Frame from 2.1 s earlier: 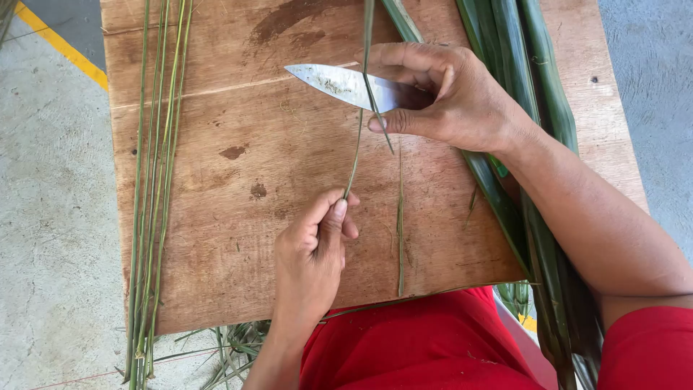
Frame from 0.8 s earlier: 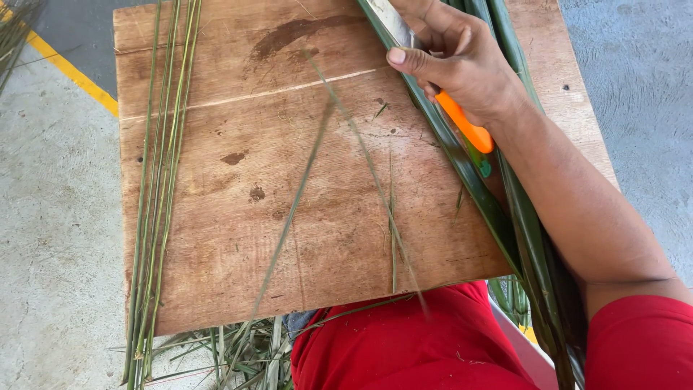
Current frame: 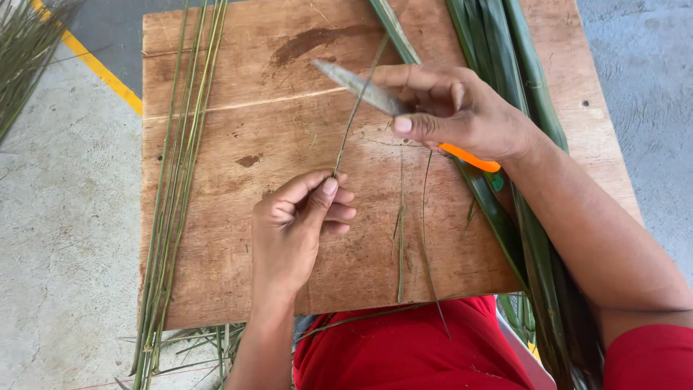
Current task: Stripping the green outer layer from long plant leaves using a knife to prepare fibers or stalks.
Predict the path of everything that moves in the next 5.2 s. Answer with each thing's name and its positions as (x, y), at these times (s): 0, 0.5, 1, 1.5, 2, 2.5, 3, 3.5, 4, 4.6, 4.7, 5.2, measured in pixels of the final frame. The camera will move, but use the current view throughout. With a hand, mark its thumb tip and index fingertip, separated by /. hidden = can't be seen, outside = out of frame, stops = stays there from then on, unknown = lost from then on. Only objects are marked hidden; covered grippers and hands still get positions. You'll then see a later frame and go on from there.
knife with orange handle: (405, 114) (446, 94) (381, 149) (378, 144) (395, 119) (419, 101) (456, 74) (381, 145) (400, 130) (397, 156) (397, 150) (402, 116)
long thin leaf stalk: (349, 125) (349, 130) (357, 123) (359, 120) (373, 153) (387, 130) (380, 116) (364, 112) (370, 150) (363, 130) (362, 131) (359, 144)
left hand: (331, 186)/(342, 176) (340, 170)/(350, 163) (344, 173)/(354, 169) (349, 172)/(360, 172) (365, 187)/(374, 181) (361, 194)/(370, 188) (325, 239)/(336, 228) (346, 166)/(366, 168) (349, 215)/(367, 212) (353, 190)/(368, 182) (352, 193)/(366, 182) (343, 225)/(356, 213)
right hand: (393, 130)/(367, 83) (435, 72)/(409, 22) (368, 178)/(371, 117) (363, 177)/(359, 145) (376, 140)/(377, 123) (410, 109)/(381, 75) (444, 35)/(428, 40) (368, 165)/(345, 147) (394, 150)/(388, 139) (372, 192)/(364, 148) (368, 183)/(365, 140) (379, 143)/(370, 102)

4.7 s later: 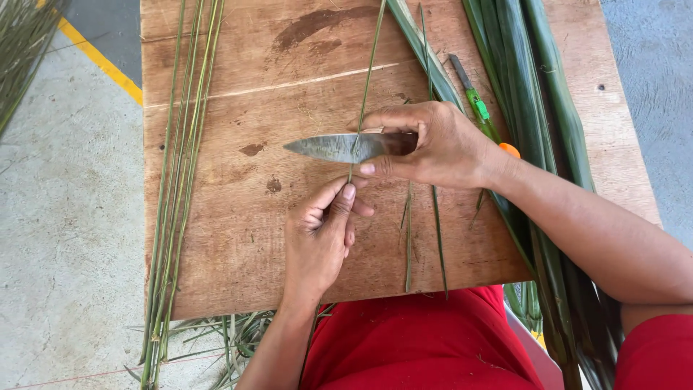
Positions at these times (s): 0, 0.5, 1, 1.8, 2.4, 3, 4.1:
knife with orange handle: (395, 144) (400, 109) (410, 69) (404, 141) (540, 41) (391, 182) (386, 179)
long thin leaf stalk: (360, 125) (357, 138) (344, 159) (359, 157) (391, 158) (369, 142) (359, 130)
left hand: (350, 188)/(364, 177) (341, 220)/(355, 208) (304, 302)/(317, 288) (343, 194)/(365, 190) (310, 287)/(328, 280) (354, 206)/(372, 204) (341, 196)/(340, 183)
right hand: (365, 178)/(362, 134) (377, 137)/(368, 95) (388, 86)/(378, 46) (398, 147)/(355, 102) outside/(566, 11) (371, 213)/(359, 175) (364, 205)/(360, 125)

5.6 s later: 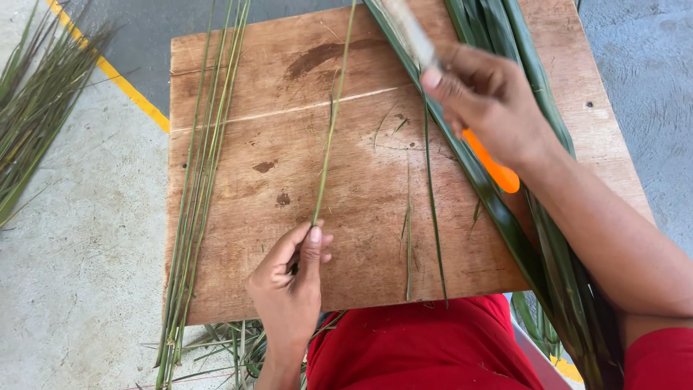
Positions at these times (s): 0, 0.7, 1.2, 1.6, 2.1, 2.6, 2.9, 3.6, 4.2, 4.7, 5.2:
knife with orange handle: (442, 81) (420, 138) (418, 157) (421, 148) (423, 140) (377, 193) (376, 188) (367, 178) (366, 78) (381, 103) (393, 98)
long thin leaf stalk: (328, 146) (312, 156) (196, 163) (222, 244) (321, 232) (331, 191) (345, 201) (325, 221) (335, 226) (317, 225) (339, 223)
narrow green leaf piece: hidden hidden hidden hidden hidden hidden hidden hidden hidden (251, 119) (342, 56)
left hand: (313, 233)/(312, 218) (326, 194)/(329, 170) (294, 168)/(282, 166) (281, 258)/(224, 210) (302, 272)/(296, 241) (332, 216)/(341, 209) (345, 221)/(348, 202) (325, 254)/(325, 232) (324, 274)/(322, 252) (310, 265)/(313, 249) (334, 263)/(338, 244)
right hand: (425, 81)/(417, 58) (404, 142)/(390, 124) (383, 187)/(389, 181) (380, 171)/(387, 148) (378, 175)/(388, 91) (360, 234)/(362, 173) (350, 221)/(364, 174) (341, 211)/(357, 157) (337, 99)/(365, 83) (343, 139)/(349, 50) (387, 98)/(375, 72)

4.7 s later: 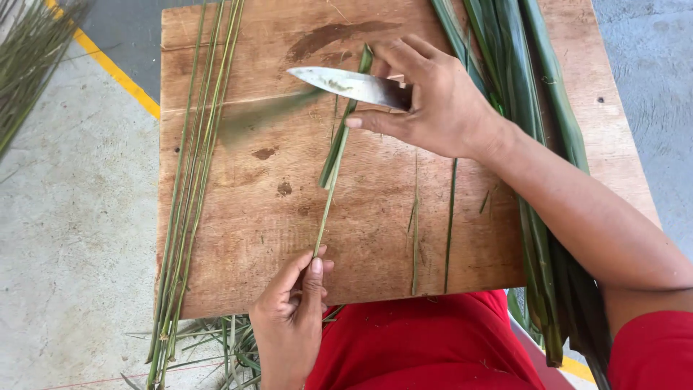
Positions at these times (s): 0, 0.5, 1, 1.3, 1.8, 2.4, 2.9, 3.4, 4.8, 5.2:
knife with orange handle: (398, 95) (410, 90) (472, 42) (473, 64) (432, 95) (446, 76) (401, 154) (414, 119) (444, 82) (439, 83)
long thin leaf stalk: (324, 222) (347, 221) (374, 198) (351, 211) (330, 196) (369, 179) (343, 162) (359, 173) (364, 209) (349, 213)
narrow green leaf piece: (271, 110) (361, 44) (408, 22) (441, 7) (371, 75) (362, 80) stops
tapered folded green leaf piece: hidden hidden hidden hidden hidden (395, 92) (364, 62) (380, 74) (382, 122) (378, 140)
left hand: (317, 264)/(319, 247) (342, 262)/(345, 242) (371, 206)/(390, 203) (347, 221)/(367, 227) (328, 204)/(339, 218) (366, 199)/(379, 193) (343, 188)/(353, 187) (360, 199)/(360, 173) (361, 246)/(358, 222) (343, 261)/(342, 239)
right hand: (356, 133)/(368, 36) (402, 91)/(392, 62) (431, 22)/(423, 65) outside/(472, 45) (393, 90)/(410, 108) (393, 82)/(414, 104) (357, 192)/(372, 130) (368, 148)/(407, 104) (394, 107)/(432, 64) (388, 114)/(377, 33)

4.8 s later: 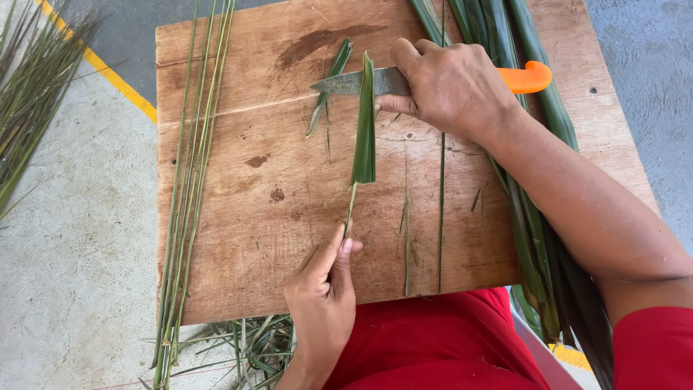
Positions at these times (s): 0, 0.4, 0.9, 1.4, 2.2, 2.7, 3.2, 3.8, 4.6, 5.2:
knife with orange handle: (424, 81) (416, 83) (397, 112) (416, 67) (395, 103) (431, 61) (373, 159) (417, 49) (396, 97) (377, 176)
long thin leaf stalk: (350, 211) (337, 216) (321, 219) (315, 168) (338, 165) (342, 171) (330, 152) (329, 181) (341, 172) (336, 165)
tapered folded green leaf piece: (365, 125) (363, 142) (335, 178) (385, 13) (327, 89) stops
left hand: (348, 248)/(344, 224) (333, 263)/(331, 241) (330, 193)/(328, 162) (315, 175)/(325, 151) (335, 178)/(350, 180) (329, 219)/(342, 207) (326, 189)/(343, 192) (319, 240)/(339, 228) (334, 215)/(355, 207) (322, 201)/(339, 201)
right hand: (375, 109)/(412, 64) (370, 116)/(351, 38) (359, 142)/(323, 108) (403, 40)/(413, 92) (353, 140)/(354, 118) (384, 36)/(397, 56) (333, 190)/(353, 147) (381, 58)/(415, 50) (370, 118)/(392, 100) (351, 207)/(367, 175)

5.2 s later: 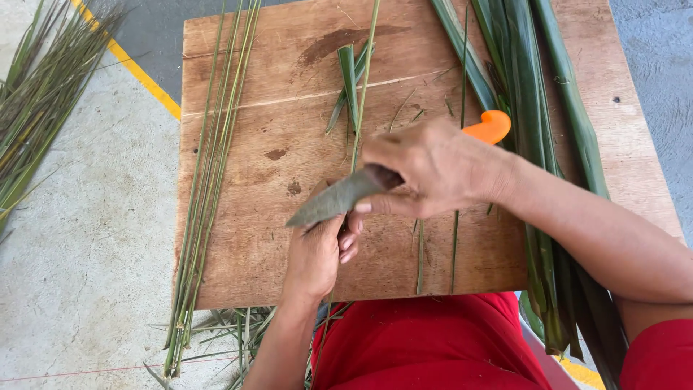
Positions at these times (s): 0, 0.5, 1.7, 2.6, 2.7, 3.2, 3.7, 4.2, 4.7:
knife with orange handle: (395, 173) (401, 156) (427, 61) (455, 53) (413, 84) (413, 120) (437, 65) (400, 173) (438, 57)
long thin leaf stalk: (354, 160) (345, 154) (362, 170) (373, 170) (364, 168) (361, 169) (370, 178) (349, 164) (350, 171)
left hand: (339, 195)/(356, 196) (338, 192)/(352, 201) (349, 216)/(366, 229) (353, 230)/(371, 232) (348, 223)/(367, 228) (348, 220)/(364, 224) (349, 253)/(362, 256) (337, 213)/(356, 221) (339, 218)/(356, 224)
right hand: (368, 202)/(386, 171) (363, 191)/(384, 155) (394, 74)/(421, 64) (403, 50)/(443, 70) (380, 105)/(410, 100) (373, 152)/(397, 117) (401, 76)/(425, 64) (356, 207)/(372, 167) (403, 72)/(433, 73)

